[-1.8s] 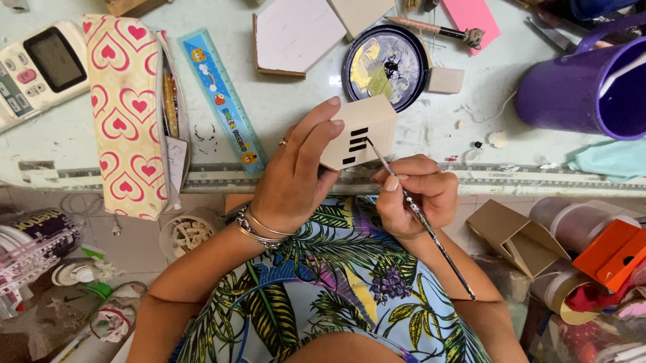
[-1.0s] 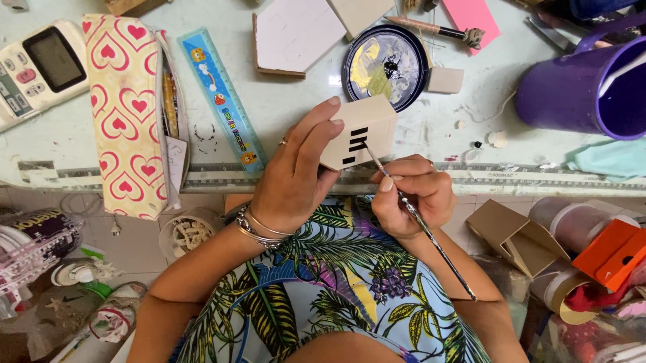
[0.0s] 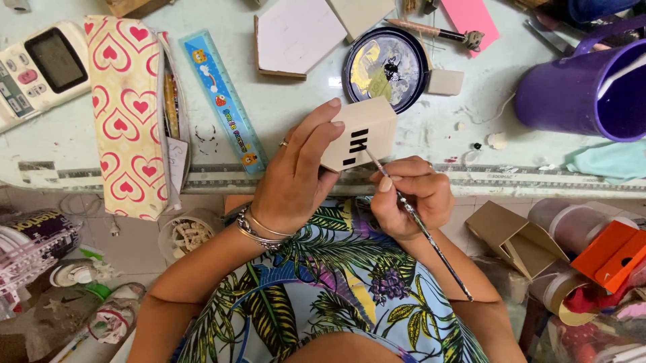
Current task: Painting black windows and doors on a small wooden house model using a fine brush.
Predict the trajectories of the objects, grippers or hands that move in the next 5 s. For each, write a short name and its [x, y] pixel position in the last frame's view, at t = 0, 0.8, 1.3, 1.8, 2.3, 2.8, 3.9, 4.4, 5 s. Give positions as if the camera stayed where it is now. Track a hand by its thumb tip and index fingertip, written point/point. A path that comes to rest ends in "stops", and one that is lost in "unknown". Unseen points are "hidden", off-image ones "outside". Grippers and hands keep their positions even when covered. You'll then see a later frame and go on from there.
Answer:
small wooden house model: [359, 134] [357, 161] [349, 154] [344, 149] [351, 144] [355, 143] [350, 143] stops
fine paintbrush: [416, 220] [470, 150] [462, 147] [466, 142] [453, 174] [452, 222] [432, 218] stops
left hand: [331, 156]/[337, 125] [340, 195]/[331, 117] [346, 210]/[332, 112] [349, 180]/[334, 116] [339, 177]/[338, 120] stops
right hand: [385, 176]/[401, 187] [429, 104]/[434, 110] [417, 103]/[420, 106] [424, 97]/[430, 108] [428, 160]/[437, 156] [388, 189]/[411, 192] [380, 179]/[396, 184] stops

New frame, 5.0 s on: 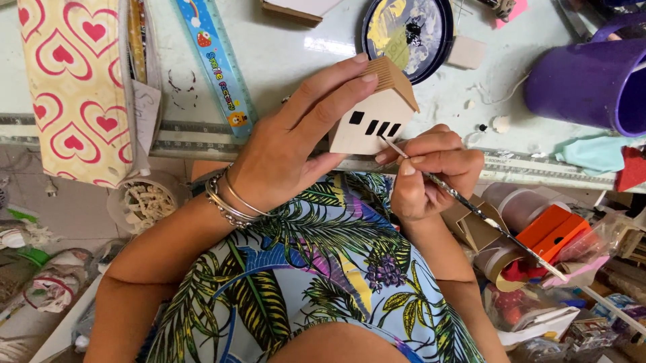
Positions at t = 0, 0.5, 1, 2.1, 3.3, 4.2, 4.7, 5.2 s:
right hand: [410, 157]/[422, 167] [411, 156]/[423, 165] [409, 159]/[423, 166] [408, 152]/[433, 166] stops

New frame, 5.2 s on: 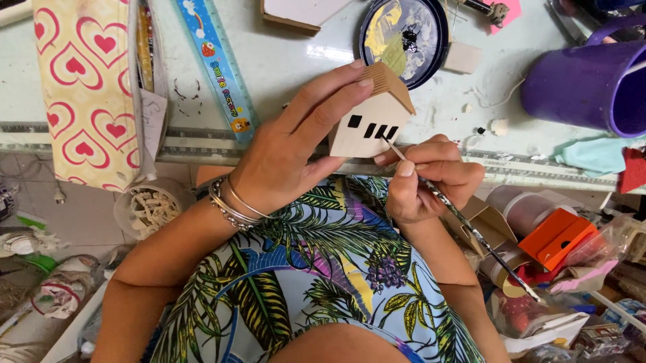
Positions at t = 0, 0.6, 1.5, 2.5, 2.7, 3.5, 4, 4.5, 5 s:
small wooden house model: [369, 112] [369, 112] [369, 112] [371, 113] [372, 111] [368, 95] [371, 121] [373, 105] [375, 109]
fine paintbrush: [461, 218] [456, 216] [458, 220] [452, 223] [458, 218] [434, 159] [424, 157] [448, 197] [458, 209]
left hand: [343, 159]/[364, 86] [343, 157]/[363, 86] [343, 159]/[363, 87] [344, 152]/[365, 86] [348, 157]/[358, 82] [355, 139]/[340, 63] [351, 147]/[359, 75] [343, 137]/[361, 93] [342, 146]/[364, 92]
right hand: [405, 159]/[426, 173] [406, 156]/[413, 172] [405, 161]/[417, 182] [411, 164]/[416, 195] [453, 174]/[465, 177] [342, 172]/[446, 100] [377, 153]/[410, 118] [421, 168]/[426, 160] [412, 156]/[432, 163]

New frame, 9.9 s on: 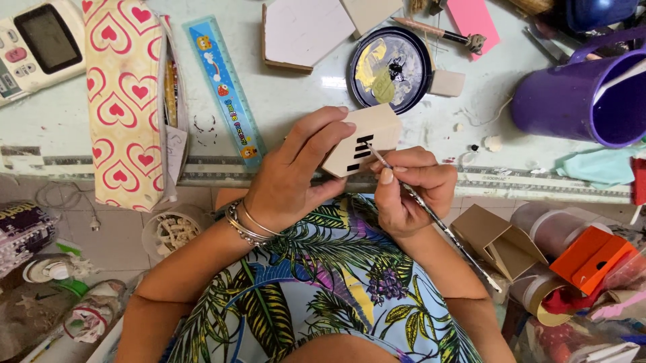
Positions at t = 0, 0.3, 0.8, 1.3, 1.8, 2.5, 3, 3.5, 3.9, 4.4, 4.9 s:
fine paintbrush: [433, 217] [434, 216] [438, 214] [447, 222] [436, 216] [436, 217] [433, 219] [436, 219] [435, 218] [438, 219] [447, 219]
right hand: [387, 171]/[407, 179] [390, 170]/[409, 178] [396, 169]/[413, 175] [413, 180]/[431, 187] [397, 174]/[414, 178] [394, 173]/[412, 180] [392, 176]/[410, 181] [395, 173]/[411, 180] [394, 173]/[410, 180] [397, 173]/[413, 180] [411, 171]/[425, 180]

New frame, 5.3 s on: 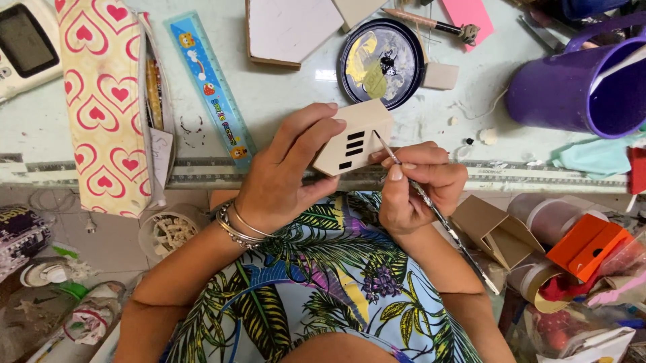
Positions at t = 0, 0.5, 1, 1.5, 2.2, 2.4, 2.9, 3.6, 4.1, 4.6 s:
fine paintbrush: [436, 212] [435, 210] [437, 211] [439, 211] [443, 210] [444, 209] [478, 156] [473, 141] [489, 171] [450, 215]
right hand: [398, 166]/[414, 175] [398, 165]/[414, 174] [399, 164]/[412, 175] [399, 164]/[413, 174] [404, 162]/[416, 172] [406, 160]/[420, 170] [444, 113]/[431, 136] [420, 96]/[424, 98] [449, 125]/[452, 131] [409, 170]/[425, 171]

